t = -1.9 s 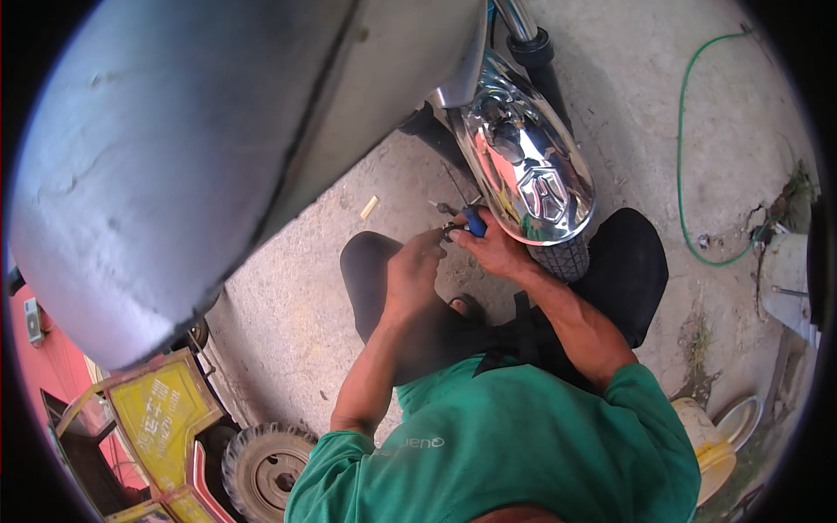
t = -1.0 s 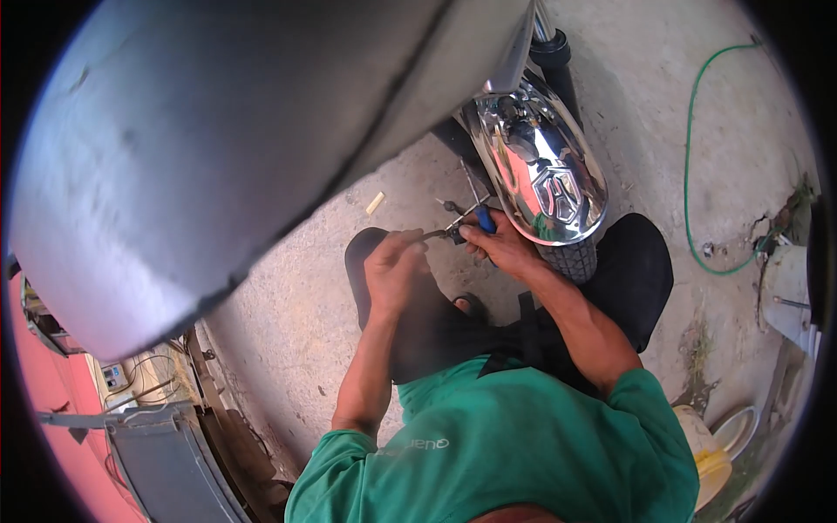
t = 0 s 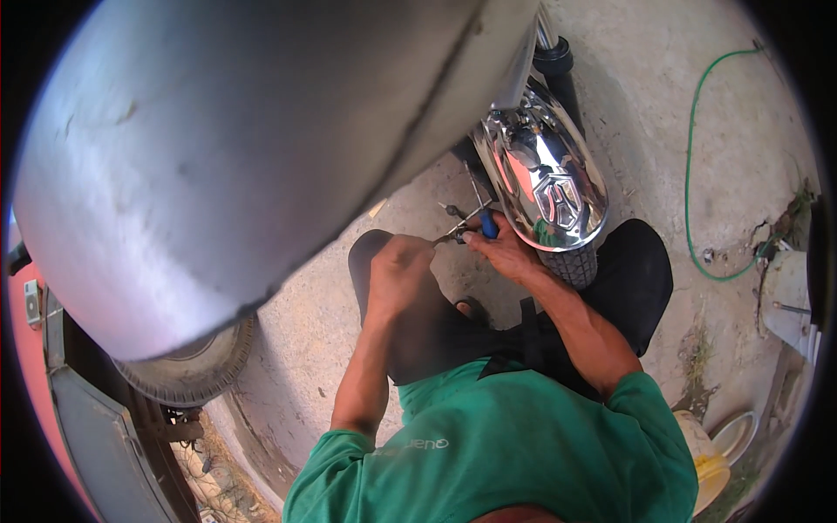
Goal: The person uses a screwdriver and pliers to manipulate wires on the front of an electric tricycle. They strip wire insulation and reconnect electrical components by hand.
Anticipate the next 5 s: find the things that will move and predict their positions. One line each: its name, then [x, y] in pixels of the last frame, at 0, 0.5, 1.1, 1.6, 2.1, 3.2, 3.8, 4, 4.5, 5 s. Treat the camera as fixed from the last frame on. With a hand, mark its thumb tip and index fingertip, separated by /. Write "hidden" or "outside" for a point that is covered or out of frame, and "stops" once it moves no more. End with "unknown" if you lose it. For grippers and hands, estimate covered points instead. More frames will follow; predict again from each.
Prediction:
blue-handled screwdriver: [487, 220] [482, 226] [483, 230] [472, 246] [484, 235] [501, 292] [489, 291] [485, 295] [491, 295] [491, 304]
small black part with black cable: [458, 235] [459, 239] [464, 248] [464, 250] [464, 252] hidden [465, 245] stops
black switch with colored wires: [452, 211] [452, 211] [452, 211] [452, 211] [452, 211] [452, 211] [454, 228] [436, 230] [438, 242] [424, 236]
left hand: [431, 257]/[429, 252] [451, 244]/[451, 236] [419, 233]/[420, 230] [441, 238]/[442, 230] [456, 256]/[457, 245] [478, 234]/[465, 213] [441, 212]/[449, 206] [419, 213]/[433, 205] [436, 240]/[444, 221] [420, 248]/[422, 219]
right hand: [464, 237]/[466, 229] [463, 244]/[466, 233] [470, 252]/[476, 241] [475, 262]/[475, 253] [468, 243]/[469, 247] [494, 307]/[504, 301] [485, 307]/[493, 299] [475, 315]/[489, 309] [484, 313]/[486, 303] [481, 322]/[485, 315]

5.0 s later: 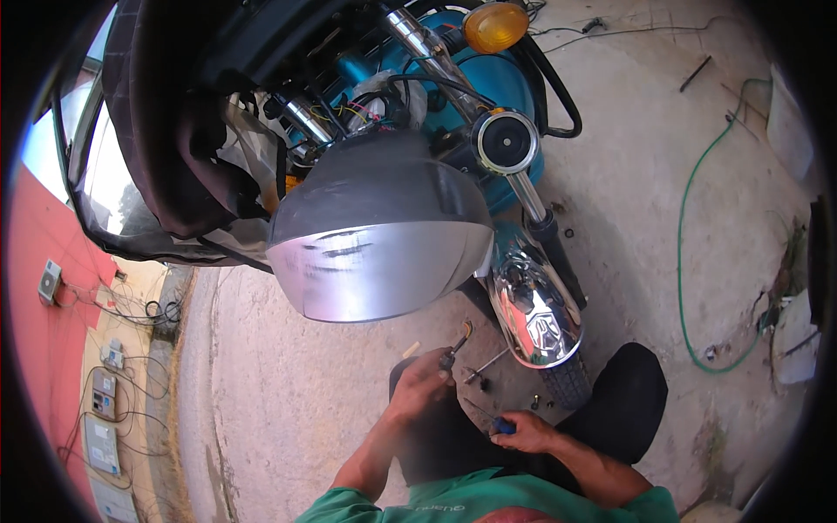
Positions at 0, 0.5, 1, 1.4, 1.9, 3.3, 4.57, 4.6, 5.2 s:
blue-handled screwdriver: [501, 425] [505, 419] [516, 415] [544, 372] [613, 205] [459, 73] [393, 73] [401, 72] [499, 78]
black switch with colored wires: [449, 358] [458, 369] [462, 379] [426, 376] hidden [458, 366] [461, 364] stops
white connector with yellow and red wires: hidden hidden hidden hidden hidden [400, 93] [392, 97] [397, 98] [448, 67]
left hand: [445, 375]/[449, 354] [447, 384]/[452, 363] [457, 390]/[464, 366] [435, 383]/[453, 361] [458, 367]/[466, 362] [470, 367]/[478, 360] stops
right hand: [491, 440]/[496, 435] [494, 435]/[495, 427] [505, 431]/[505, 425] [540, 419]/[533, 416] [574, 239]/[567, 238] [445, 110]/[470, 111] [390, 102]/[405, 91] [396, 102]/[409, 91] [463, 114]/[474, 106]

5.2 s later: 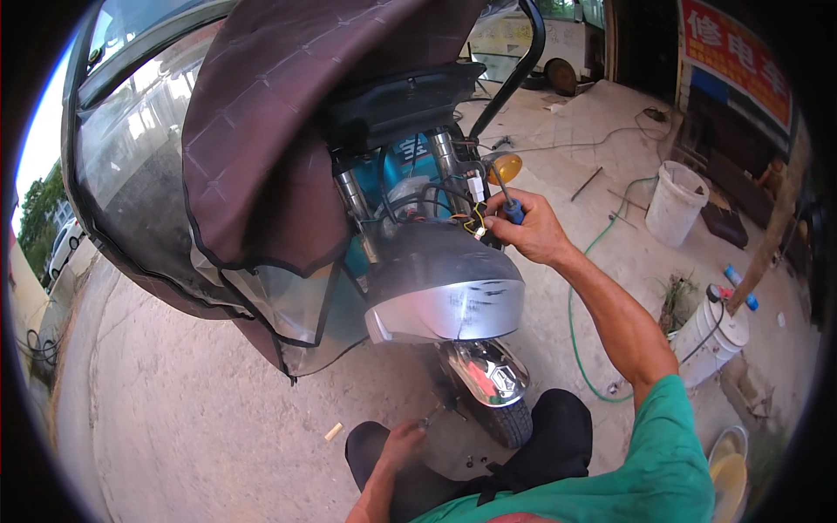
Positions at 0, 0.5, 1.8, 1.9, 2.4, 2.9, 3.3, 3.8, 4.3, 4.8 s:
blue-handled screwdriver: [511, 207] [521, 216] [537, 201] [537, 203] [536, 212] [541, 205] [538, 204] [541, 210] [544, 249] [538, 371]
white connector with yellow and red wires: [476, 190] [512, 200] [522, 193] [523, 196] [517, 216] [524, 202] [525, 196] [528, 202] [528, 220] [528, 220]
left hand: [422, 431]/[425, 425] [420, 432]/[423, 426] [421, 435]/[423, 428] [420, 435]/[422, 427] [422, 435]/[424, 428] [422, 434]/[425, 428] [423, 435]/[425, 430] [423, 431]/[428, 423] [417, 434]/[422, 424] [435, 442]/[443, 430]
right hand: [486, 225]/[487, 220] [493, 224]/[495, 223] [507, 203]/[494, 196] [507, 207]/[495, 199] [498, 224]/[490, 213] [507, 210]/[498, 205] [514, 200]/[509, 208] [517, 207]/[510, 209] [523, 252]/[514, 249] [519, 378]/[513, 377]

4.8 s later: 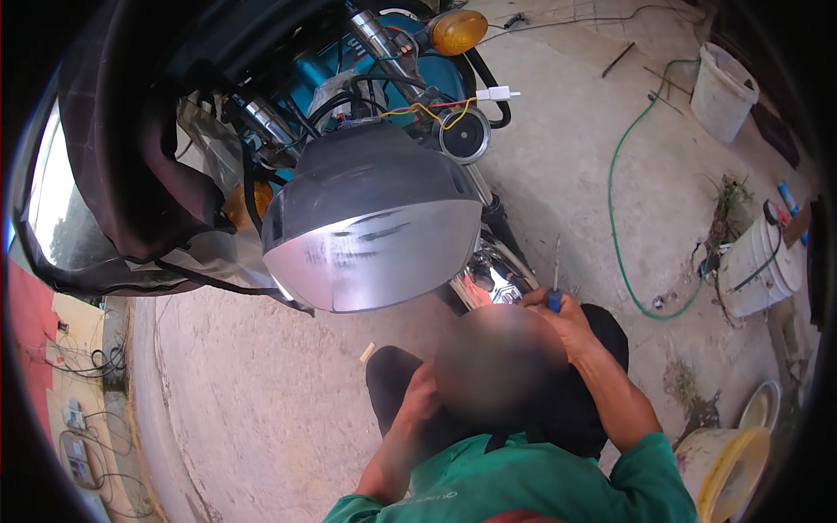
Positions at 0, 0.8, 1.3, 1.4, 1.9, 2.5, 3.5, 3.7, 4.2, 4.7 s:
blue-handled screwdriver: [555, 297] [551, 302] [552, 303] [551, 305] [538, 328] [531, 332] [512, 347] [510, 352] [515, 345] [522, 343]
black switch with colored wires: hidden [511, 332] [510, 336] [509, 340] [506, 352] [499, 348] [495, 374] stops
left hand: [441, 375]/[454, 358] [495, 354]/[512, 330] [503, 364]/[492, 333] [505, 370]/[496, 340] [499, 355]/[497, 337] [485, 342]/[479, 330] [465, 354]/[464, 357] [465, 352]/[467, 355] [444, 339]/[458, 341] [467, 356]/[465, 356]
right hand: [529, 306]/[523, 303] [527, 317]/[521, 313] [529, 319]/[520, 310] [528, 324]/[519, 309] [510, 365]/[498, 313] [495, 355]/[501, 327] [489, 374]/[494, 362] [488, 376]/[489, 367] [487, 367]/[488, 359] [496, 360]/[495, 353]

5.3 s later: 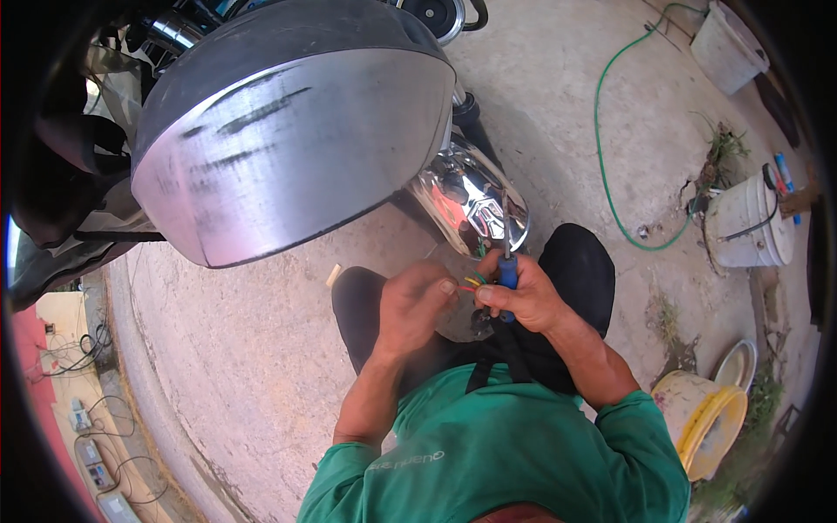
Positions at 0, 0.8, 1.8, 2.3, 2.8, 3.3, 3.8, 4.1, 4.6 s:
blue-handled screwdriver: [507, 265] [445, 289] [465, 309] stops
black switch with colored wires: [480, 306] [425, 315] hidden hidden outside hidden hidden hidden outside
left hand: [451, 286]/[454, 280] [405, 307]/[404, 306] [417, 322]/[419, 319] [427, 383]/[425, 387] outside unknown
right hand: [478, 292]/[478, 280] [448, 304]/[450, 299] [448, 325]/[448, 323] [429, 400]/[426, 385] outside unknown

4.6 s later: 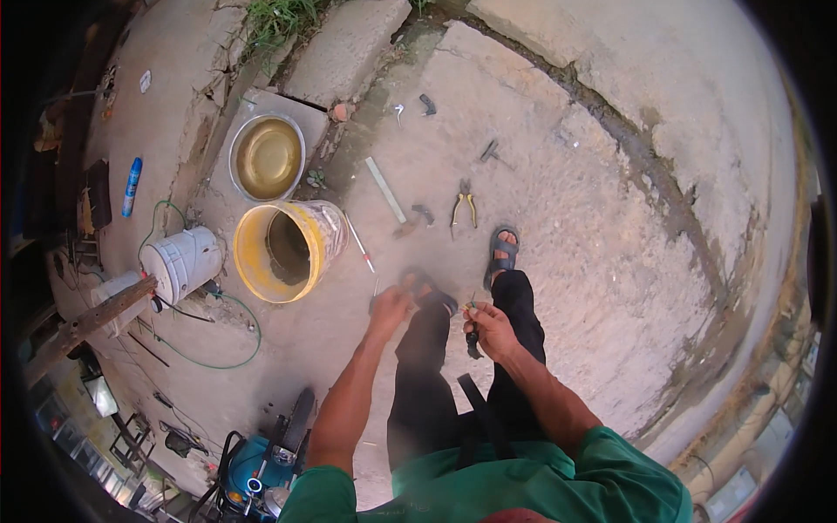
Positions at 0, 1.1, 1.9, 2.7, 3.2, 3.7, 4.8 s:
black switch with colored wires: [472, 332] [497, 320] outside outside outside outside outside
yellow-handled pliers: [464, 204] [434, 248] [266, 513] outside outside outside outside
left hand: [411, 292]/[411, 296] [437, 265]/[437, 263] outside outside outside outside outside
right hand: [471, 310]/[467, 312] [491, 302]/[489, 303] outside outside outside outside outside

